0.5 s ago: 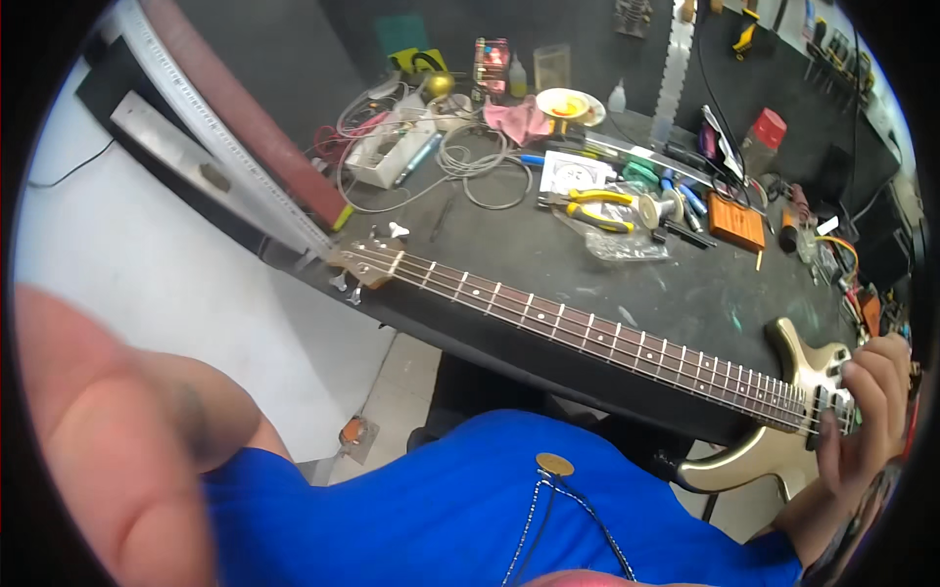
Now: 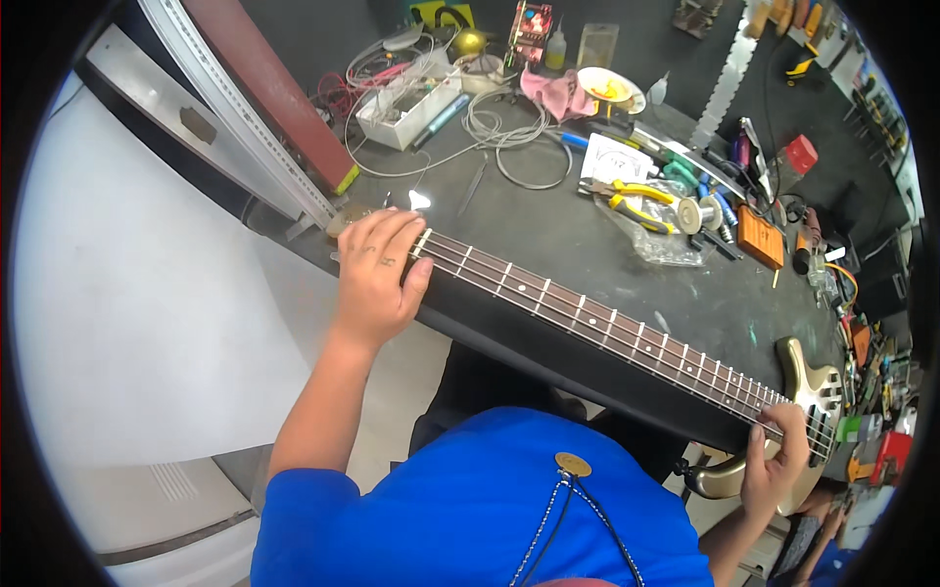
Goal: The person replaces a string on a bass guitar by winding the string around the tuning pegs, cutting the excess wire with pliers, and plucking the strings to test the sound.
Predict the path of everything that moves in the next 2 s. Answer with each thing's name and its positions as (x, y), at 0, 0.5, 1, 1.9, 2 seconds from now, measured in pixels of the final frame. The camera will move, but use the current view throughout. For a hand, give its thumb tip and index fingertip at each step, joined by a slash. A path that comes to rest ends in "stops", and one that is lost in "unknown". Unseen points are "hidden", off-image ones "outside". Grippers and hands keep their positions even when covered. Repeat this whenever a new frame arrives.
left hand: (422, 258)/(420, 225) (455, 276)/(429, 225) (447, 292)/(453, 235) stops
right hand: (748, 435)/(761, 422) (575, 359)/(575, 308) (544, 329)/(548, 277) (553, 332)/(569, 291) (553, 332)/(569, 292)

